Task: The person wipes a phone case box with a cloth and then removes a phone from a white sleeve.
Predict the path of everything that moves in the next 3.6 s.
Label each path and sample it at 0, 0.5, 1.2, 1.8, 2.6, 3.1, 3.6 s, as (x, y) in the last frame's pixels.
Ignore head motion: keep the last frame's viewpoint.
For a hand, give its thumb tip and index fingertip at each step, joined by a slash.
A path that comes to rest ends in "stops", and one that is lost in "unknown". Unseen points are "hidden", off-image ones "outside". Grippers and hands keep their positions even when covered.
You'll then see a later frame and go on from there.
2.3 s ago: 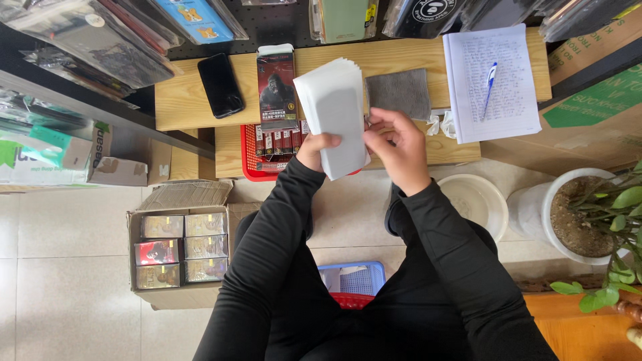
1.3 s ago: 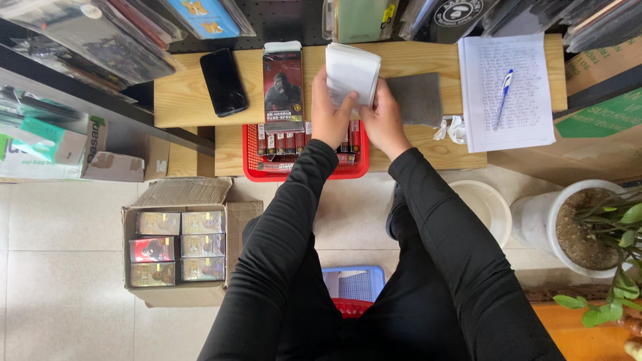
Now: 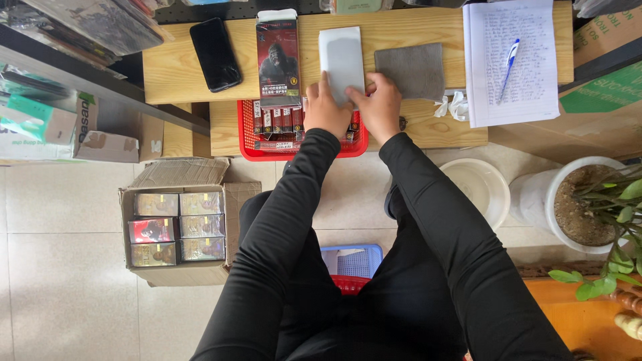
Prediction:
white paper sleeve: hidden (343, 65) (332, 102) (353, 108) (385, 173) (383, 183) (388, 191)
black glass screen protector: hidden hidden hidden (356, 55) (398, 112) (397, 126) (408, 135)
left hand: (350, 108)/(322, 77) (347, 117)/(323, 80) (308, 78)/(352, 74) (335, 99)/(384, 112) (362, 146)/(421, 176) (356, 156)/(418, 184) (362, 160)/(425, 194)
right hand: (347, 93)/(366, 79) (354, 87)/(363, 87) (356, 137)/(361, 140) (348, 144)/(352, 146) (443, 125)/(400, 93) (433, 121)/(388, 99) (449, 140)/(394, 112)

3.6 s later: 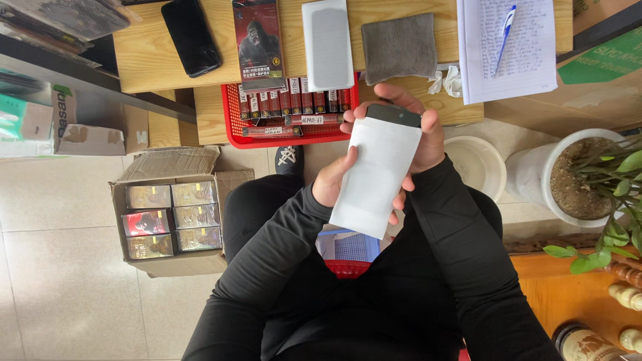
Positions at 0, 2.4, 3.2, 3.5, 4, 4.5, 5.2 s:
white paper sleeve: (374, 176) (307, 93) (313, 97) (290, 78) (270, 69) (324, 93) (283, 74)
black glass screen protector: (393, 116) (339, 116) (342, 128) (321, 108) (306, 103) (344, 139) (313, 111)
left hand: (346, 145)/(413, 179) (314, 97)/(364, 90) (324, 103)/(351, 99) (295, 89)/(316, 82) (275, 81)/(316, 72) (326, 106)/(359, 116) (281, 85)/(335, 86)
right hand: (437, 120)/(378, 91) (445, 112)/(449, 142) (353, 133)/(353, 83) (321, 178)/(305, 133) (312, 201)/(293, 162) (375, 133)/(366, 77) (313, 208)/(287, 170)

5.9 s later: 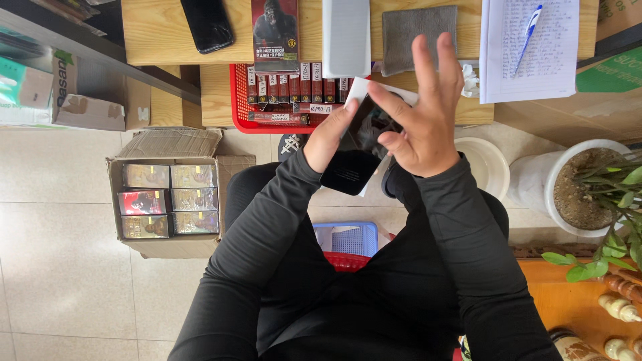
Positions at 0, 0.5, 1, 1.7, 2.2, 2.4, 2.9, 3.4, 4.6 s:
white paper sleeve: (358, 90) (352, 90) (333, 79) (335, 151) (324, 135) (315, 123) (321, 135) (314, 129) (367, 102)
black glass screen protector: (361, 143) (362, 137) (360, 126) (320, 95) (315, 84) (320, 86) (306, 83) (318, 88) (381, 124)
left hand: (357, 104)/(389, 105) (353, 106)/(385, 130) (337, 90)/(380, 99) (287, 68)/(348, 65) (272, 64)/(316, 56) (276, 65)/(299, 50) (258, 63)/(302, 48) (277, 63)/(299, 44) (397, 154)/(366, 66)
right hand: (387, 146)/(369, 90) (394, 138)/(379, 80) (396, 137)/(397, 67) (364, 177)/(348, 114) (354, 193)/(332, 137) (350, 188)/(330, 135) (370, 166)/(354, 113) (354, 191)/(336, 141) (421, 133)/(387, 90)

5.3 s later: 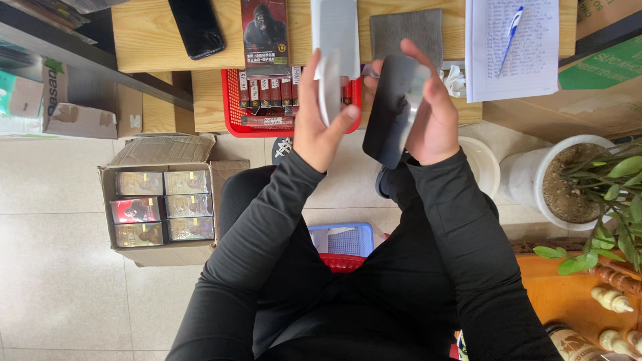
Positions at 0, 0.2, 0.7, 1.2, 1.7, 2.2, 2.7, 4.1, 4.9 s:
white paper sleeve: (329, 92) (330, 100) (344, 105) (340, 120) (343, 123) (346, 124) (343, 123) (342, 116) (338, 111)
black glass screen protector: (395, 111) (398, 121) (396, 125) (397, 119) (401, 117) (392, 120) (385, 119) (393, 123) (391, 123)
left hand: (357, 115)/(319, 59) (351, 111)/(322, 61) (360, 121)/(343, 67) (338, 109)/(360, 96) (338, 107)/(364, 101) (350, 108)/(361, 105) (348, 104)/(358, 88) (353, 111)/(363, 95) (353, 115)/(359, 101)
right hand: (426, 87)/(403, 51) (441, 89)/(405, 50) (438, 97)/(401, 59) (441, 88)/(401, 56) (448, 85)/(409, 54) (427, 102)/(395, 62) (416, 94)/(383, 68) (434, 87)/(388, 69) (429, 90)/(391, 67)

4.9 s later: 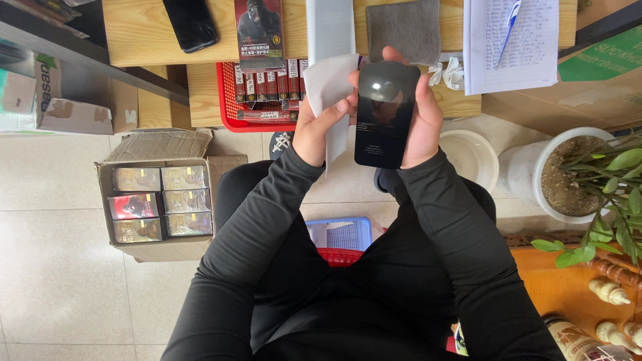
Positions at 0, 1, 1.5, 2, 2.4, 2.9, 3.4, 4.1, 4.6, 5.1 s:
white paper sleeve: (332, 103) (323, 115) (321, 118) (324, 120) (348, 147) (367, 138) (381, 166) (361, 118) (362, 117) (348, 103)
black glass screen protector: (386, 115) (358, 99) (360, 108) (360, 107) (387, 122) (466, 81) (434, 88) hidden hidden hidden
left hand: (348, 107)/(354, 93) (331, 102)/(368, 103) (329, 111)/(354, 100) (335, 106)/(367, 102) (362, 120)/(388, 115) (376, 140)/(368, 146) (390, 157)/(393, 154) (363, 108)/(360, 103) (362, 107)/(360, 102) (342, 87)/(341, 84)
right hand: (425, 81)/(386, 57) (403, 87)/(401, 62) (389, 106)/(403, 75) (405, 88)/(400, 61) (442, 75)/(391, 62) (549, 40)/(488, 29) (495, 44)/(440, 41) (386, 87)/(374, 79) (376, 94)/(375, 83) (356, 119)/(354, 96)

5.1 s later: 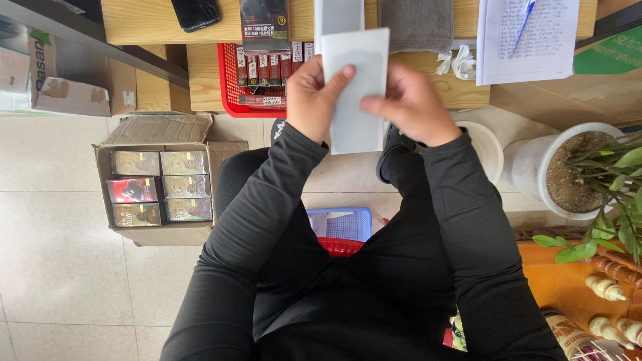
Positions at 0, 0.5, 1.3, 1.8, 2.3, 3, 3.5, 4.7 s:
white paper sleeve: (356, 90) (331, 76) (385, 104) (388, 133) (282, 26) outside outside outside
left hand: (351, 73)/(349, 70) (289, 33)/(297, 54) (378, 95)/(362, 104) (392, 123)/(373, 122) (289, 12)/(277, 17) (275, 2)/outside (290, 12)/outside (351, 85)/(349, 83)
right hand: (364, 107)/(363, 83) (333, 130)/(329, 142) (408, 53)/(411, 86) (395, 70)/(437, 100) (418, 57)/(415, 90) (366, 91)/(373, 102) (365, 90)/(372, 101) (377, 74)/(380, 82)

